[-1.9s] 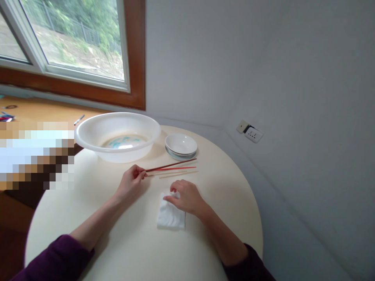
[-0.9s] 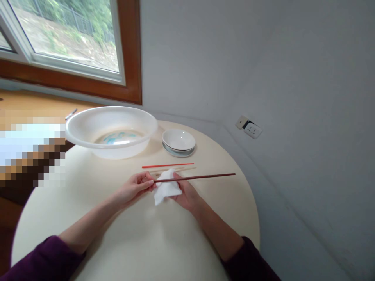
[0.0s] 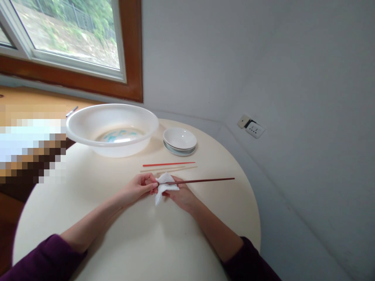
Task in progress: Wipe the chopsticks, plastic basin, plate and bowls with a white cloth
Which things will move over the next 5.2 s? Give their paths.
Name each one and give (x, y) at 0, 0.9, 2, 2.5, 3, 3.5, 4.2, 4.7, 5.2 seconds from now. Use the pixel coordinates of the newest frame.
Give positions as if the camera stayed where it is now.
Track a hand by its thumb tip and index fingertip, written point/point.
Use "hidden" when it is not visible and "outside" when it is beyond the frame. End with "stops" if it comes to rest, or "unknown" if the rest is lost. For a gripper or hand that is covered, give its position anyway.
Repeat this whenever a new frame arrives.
dark brown chopstick: (195, 181) (182, 178) (148, 167) (140, 168) (130, 169) (131, 159) (171, 182) (170, 174) (165, 175)
white cloth: (166, 186) (170, 179) (180, 175) (166, 190) (166, 189) (167, 187) (166, 183) (190, 166) (196, 164)
left hand: (162, 185)/(155, 186) (151, 169)/(144, 183) (120, 153)/(116, 155) (140, 160)/(140, 156) (152, 176)/(156, 177) (145, 170)/(145, 175) (157, 188)/(156, 193) (153, 180)/(152, 187) (154, 180)/(152, 185)
right hand: (160, 189)/(159, 182) (170, 178)/(170, 175) (176, 176)/(178, 178) (164, 191)/(168, 196) (168, 189)/(170, 195) (164, 189)/(169, 194) (164, 184)/(167, 185) (187, 166)/(189, 170) (192, 162)/(190, 173)

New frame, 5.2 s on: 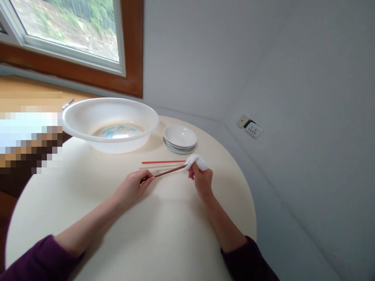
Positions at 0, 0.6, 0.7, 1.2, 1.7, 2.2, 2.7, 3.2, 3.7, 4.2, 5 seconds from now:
dark brown chopstick: (165, 173) (167, 181) (166, 180) (158, 178) (147, 174) (151, 176) (152, 179) (143, 185) (142, 185) (142, 185) (161, 183)
white cloth: (196, 162) (201, 162) (205, 160) (195, 170) (179, 187) (179, 186) (181, 187) (176, 192) (176, 192) (177, 191) (190, 186)
left hand: (153, 178)/(151, 183) (163, 184)/(157, 193) (164, 182)/(158, 192) (161, 182)/(161, 185) (163, 182)/(161, 183) (160, 178)/(158, 180) (160, 180)/(155, 183) (167, 194)/(165, 197) (167, 195)/(165, 198) (167, 196)/(165, 198) (163, 185)/(160, 186)
right hand: (192, 160)/(190, 171) (200, 159)/(195, 171) (202, 158)/(197, 171) (192, 168)/(197, 172) (168, 188)/(167, 183) (174, 187)/(171, 192) (170, 189)/(181, 196) (165, 196)/(177, 202) (165, 197)/(176, 202) (166, 197)/(177, 202) (181, 192)/(185, 195)

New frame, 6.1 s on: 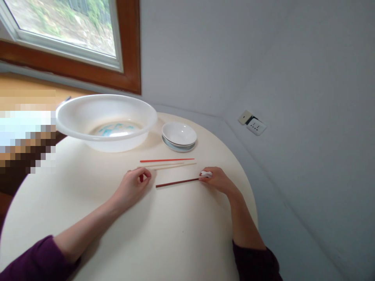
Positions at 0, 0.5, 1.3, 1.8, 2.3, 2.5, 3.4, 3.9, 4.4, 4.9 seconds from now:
red chopstick: (167, 160) (167, 160) (167, 160) (167, 159) (163, 158) (170, 157) (195, 163) (198, 170) (191, 153) (189, 152)
white cloth: (206, 174) (201, 169) (199, 171) (197, 171) (202, 167) (202, 168) (176, 179) (176, 179) (177, 170) (177, 170)
left hand: (148, 177)/(149, 181) (143, 159)/(146, 160) (144, 162)/(144, 162) (142, 160)/(142, 161) (145, 156)/(140, 161) (147, 157)/(141, 162) (163, 173)/(157, 177) (168, 178)/(161, 181) (165, 173)/(160, 178) (163, 172)/(161, 176)
right hand: (201, 178)/(202, 179) (194, 166)/(190, 166) (193, 167)/(187, 165) (193, 170)/(187, 164) (202, 168)/(198, 164) (202, 166)/(195, 167) (176, 168)/(176, 164) (179, 166)/(176, 164) (189, 164)/(183, 160) (179, 172)/(178, 165)

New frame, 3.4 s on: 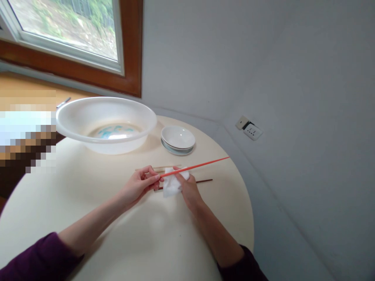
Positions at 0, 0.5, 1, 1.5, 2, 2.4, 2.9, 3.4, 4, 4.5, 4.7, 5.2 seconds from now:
red chopstick: (193, 167) (196, 174) (190, 157) (188, 156) (199, 174) (196, 173) (195, 172) (194, 174) (175, 167) (167, 163) (165, 163) (154, 163)
white cloth: (174, 182) (174, 182) (176, 173) (175, 173) (176, 181) (176, 181) (176, 181) (177, 181) (199, 168) (204, 166) (205, 167) (196, 173)
left hand: (162, 176)/(155, 179) (167, 181)/(159, 184) (164, 176)/(158, 181) (161, 175)/(159, 179) (168, 182)/(164, 185) (169, 185)/(164, 185) (169, 185)/(164, 186) (164, 181)/(159, 189) (143, 163)/(141, 173) (133, 156)/(134, 166) (131, 155)/(131, 166) (118, 147)/(128, 154)
right hand: (174, 171)/(174, 167) (177, 169)/(175, 167) (187, 168)/(181, 164) (177, 175)/(177, 168) (166, 180)/(169, 182) (166, 181)/(167, 181) (167, 180)/(169, 180) (168, 179)/(170, 179) (194, 166)/(198, 163) (199, 164)/(204, 161) (198, 165)/(201, 163) (188, 172)/(188, 172)

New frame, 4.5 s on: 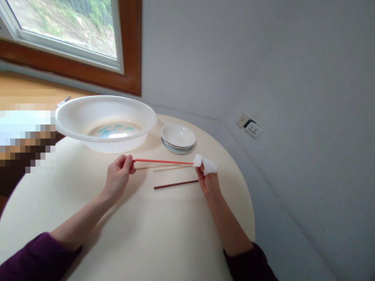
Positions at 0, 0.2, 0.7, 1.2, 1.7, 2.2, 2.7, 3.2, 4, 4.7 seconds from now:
red chopstick: (166, 162) (164, 162) (154, 162) (133, 159) (129, 154) (153, 169) (165, 183) stops
white cloth: (204, 165) (205, 165) (196, 171) (175, 186) (171, 189) (176, 182) (175, 184) (176, 183) (197, 171) (202, 167)
left hand: (133, 155)/(133, 165) (130, 154)/(130, 165) (117, 146)/(128, 153) (147, 166)/(151, 166) (143, 162)/(144, 169) (155, 175)/(152, 190) (163, 188)/(162, 199) (162, 187)/(151, 193) stops
right hand: (199, 163)/(204, 160) (198, 164)/(201, 161) (188, 170)/(188, 170) (171, 185)/(171, 188) (166, 188)/(165, 187) (167, 182)/(167, 181) (164, 186)/(165, 191) (166, 181)/(169, 186) (189, 168)/(192, 171) (194, 165)/(196, 167)

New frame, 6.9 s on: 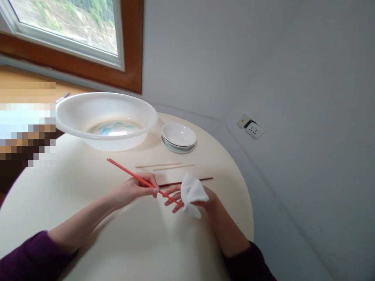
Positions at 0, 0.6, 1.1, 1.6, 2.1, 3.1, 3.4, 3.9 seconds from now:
red chopstick: (147, 183) (164, 173) (181, 171) (182, 172) (182, 171) (182, 175) stops
white cloth: (193, 194) (205, 174) (212, 166) (214, 164) (214, 164) (209, 167) stops
left hand: (160, 192)/(154, 194) (153, 171)/(149, 174) (156, 175)/(155, 176) (157, 177)/(155, 180) (157, 177)/(156, 179) (154, 183)/(155, 186) stops
right hand: (190, 202)/(170, 202) (198, 177)/(202, 176) (208, 165)/(208, 168) (209, 163)/(209, 165) (210, 162)/(210, 165) (206, 165)/(207, 172) stops

